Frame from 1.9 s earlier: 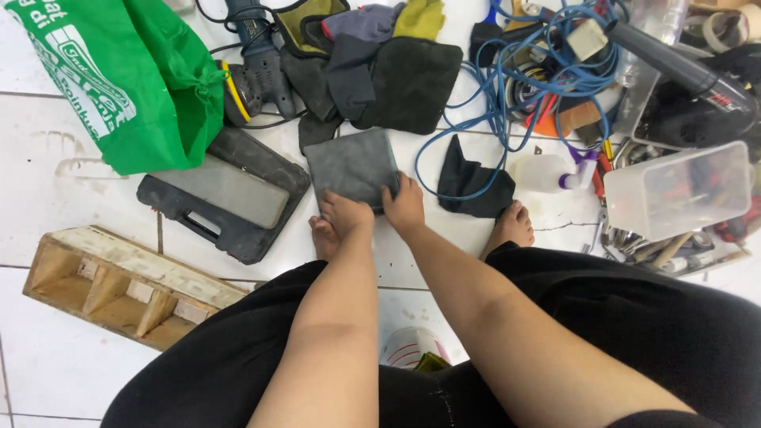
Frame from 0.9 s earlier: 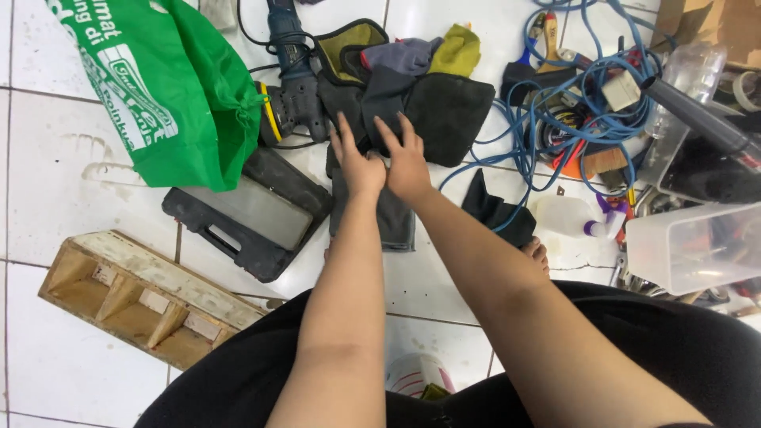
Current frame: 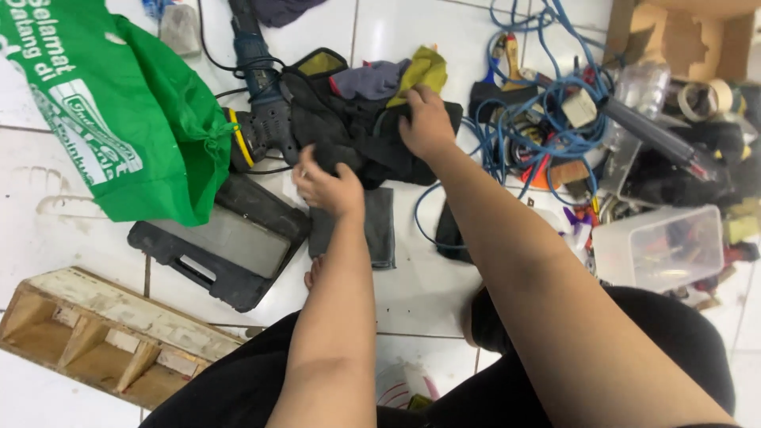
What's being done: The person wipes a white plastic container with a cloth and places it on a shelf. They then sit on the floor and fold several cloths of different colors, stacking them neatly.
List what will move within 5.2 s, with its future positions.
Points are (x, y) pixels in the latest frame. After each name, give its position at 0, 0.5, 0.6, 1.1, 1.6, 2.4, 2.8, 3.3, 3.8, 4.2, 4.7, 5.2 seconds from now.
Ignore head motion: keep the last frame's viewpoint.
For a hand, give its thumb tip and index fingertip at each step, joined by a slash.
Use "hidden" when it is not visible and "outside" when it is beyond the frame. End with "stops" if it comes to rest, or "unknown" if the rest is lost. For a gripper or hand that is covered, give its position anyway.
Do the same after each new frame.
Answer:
yellow-green cloth: (422, 74) (424, 91) (422, 95) (423, 103) (422, 66) (471, 220) (489, 267) (517, 280) (484, 232) (467, 227) (431, 217) (494, 221)
dark gray cloth: (333, 133) (334, 134) (333, 133) (337, 137) (345, 148) hidden hidden hidden hidden hidden hidden hidden
left hand: (337, 169)/(307, 150) (378, 156)/(371, 154) (367, 154)/(360, 153) (348, 149)/(342, 158) (372, 134)/(357, 128) (522, 256)/(464, 193) (536, 349)/(519, 310) (496, 330)/(439, 332) (423, 189)/(400, 187) (361, 191)/(368, 204) (259, 157)/(279, 176) (450, 193)/(443, 192)
right hand: (405, 117)/(404, 96) (403, 141)/(407, 120) (410, 137)/(417, 122) (422, 120)/(430, 124) (520, 31)/(536, 3) (552, 328)/(549, 246) (540, 335)/(564, 297) (678, 331)/(712, 373) (625, 317)/(603, 295) (630, 276)/(602, 275) (647, 267)/(631, 260) (650, 252)/(623, 245)

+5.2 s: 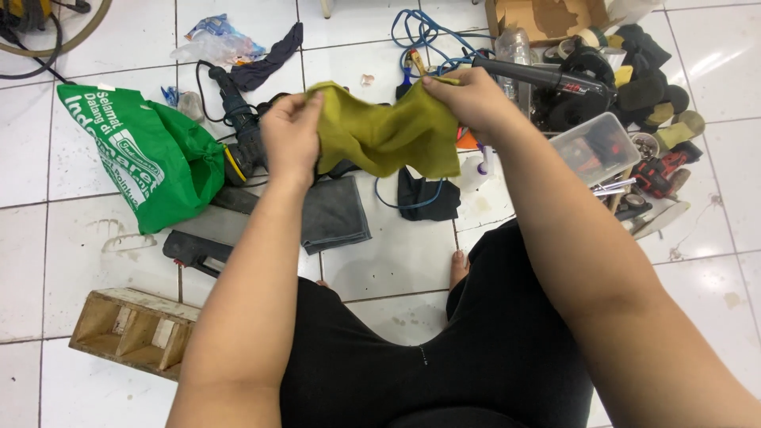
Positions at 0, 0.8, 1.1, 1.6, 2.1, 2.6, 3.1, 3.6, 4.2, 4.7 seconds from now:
yellow-green cloth: (383, 131) (375, 124) (387, 148) (378, 162) (379, 130) (411, 134) (378, 87) (375, 120) (371, 95) (387, 139)
left hand: (320, 94)/(320, 99) (323, 89)/(319, 82) (367, 108)/(362, 102) (369, 108)/(366, 100) (347, 124)/(338, 78) (367, 128)/(362, 126) (318, 83)/(304, 61) (303, 79)/(305, 82) (324, 95)/(272, 53) (328, 106)/(301, 86)
right hand: (422, 79)/(426, 92) (407, 83)/(404, 89) (367, 117)/(371, 106) (372, 124)/(363, 120) (395, 86)/(385, 101) (448, 61)/(433, 63) (436, 53)/(418, 57) (424, 51)/(412, 65) (417, 91)/(414, 26) (418, 104)/(416, 54)

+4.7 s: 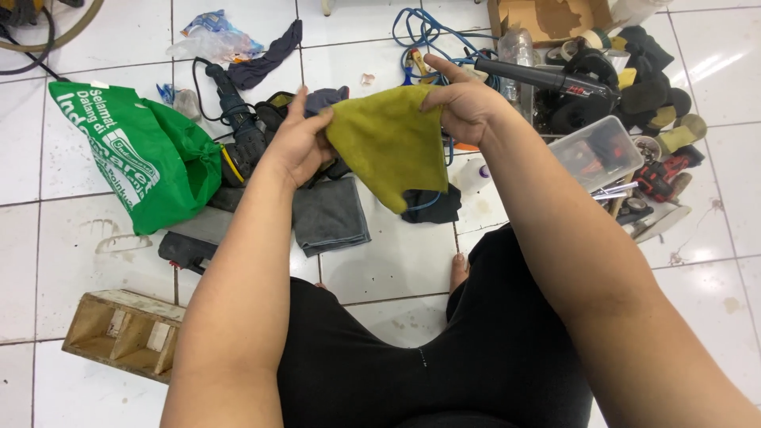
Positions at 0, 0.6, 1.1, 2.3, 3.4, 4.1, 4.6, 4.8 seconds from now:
yellow-green cloth: (390, 143) (374, 143) (371, 137) (398, 126) (369, 145) (366, 156) (372, 163) (358, 144)
left hand: (330, 109)/(303, 87) (344, 129)/(328, 97) (367, 143)/(359, 70) (318, 133)/(317, 135) (358, 122)/(358, 102) (367, 120)/(369, 110) (376, 125)/(373, 115) (348, 112)/(350, 100)
right hand: (423, 108)/(421, 57) (416, 120)/(410, 56) (390, 110)/(389, 89) (456, 68)/(470, 67) (381, 135)/(366, 112) (375, 122)/(372, 116) (375, 125)/(381, 118) (394, 145)/(400, 133)

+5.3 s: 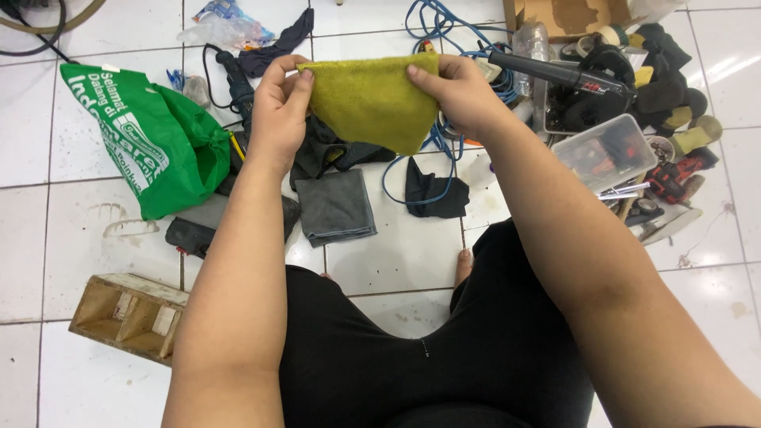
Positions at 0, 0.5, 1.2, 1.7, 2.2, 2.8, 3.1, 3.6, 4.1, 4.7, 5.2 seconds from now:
yellow-green cloth: (372, 101) (359, 142) (313, 144) (333, 202) (329, 208) (334, 211) (333, 211) (340, 213) stops
purple-gray cloth with red trim: (327, 91) (327, 91) (327, 91) (327, 91) (327, 91) (327, 91) (327, 91) (327, 91) (327, 91) (349, 104) (373, 89)
black and gray thick cloth: (363, 152) (363, 152) (363, 152) (363, 152) (363, 152) (363, 152) (363, 152) (360, 109) (352, 115) stops
left hand: (306, 74)/(310, 66) (333, 111)/(316, 111) (267, 118)/(270, 108) (312, 193)/(309, 193) (307, 214)/(286, 197) (323, 234)/(315, 213) (327, 230)/(321, 215) (324, 165)/(328, 131) (334, 174)/(341, 162) (339, 174)/(339, 155) (370, 90)/(359, 83)
right hand: (409, 67)/(399, 74) (383, 66)/(376, 66) (350, 110)/(339, 99) (353, 178)/(357, 168) (350, 206)/(358, 182) (361, 225)/(366, 204) (357, 215)/(363, 203) (348, 135)/(351, 125) (335, 118)/(324, 84) (356, 106)/(358, 106) (377, 71)/(377, 74)

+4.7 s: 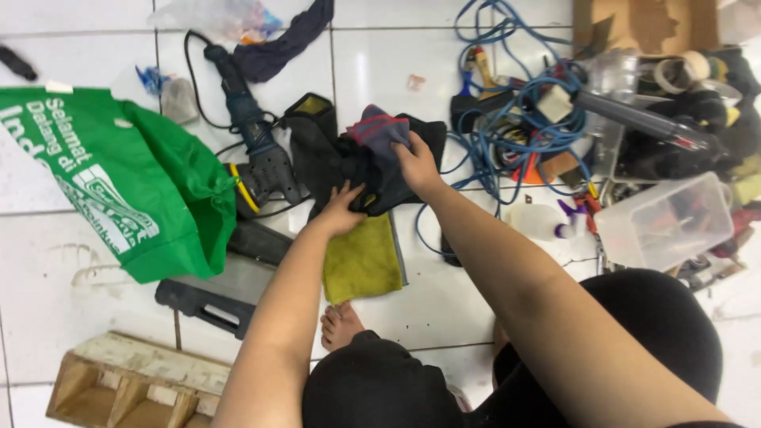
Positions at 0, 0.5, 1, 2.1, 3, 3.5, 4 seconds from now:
purple-gray cloth with red trim: (383, 134) (447, 162) (497, 250) (545, 298) (499, 261) (508, 264) (536, 271)
left hand: (365, 213)/(362, 186) (454, 180)/(426, 150) (507, 212)/(486, 197) (493, 290)/(494, 270) (506, 236)/(502, 194) (540, 255)/(515, 205) (515, 255)/(521, 239)
right hand: (392, 140)/(392, 135) (462, 148)/(455, 144) (528, 242)/(527, 179) (733, 271)/(667, 284) (528, 245)/(507, 226) (525, 254)/(511, 223) (630, 265)/(580, 235)

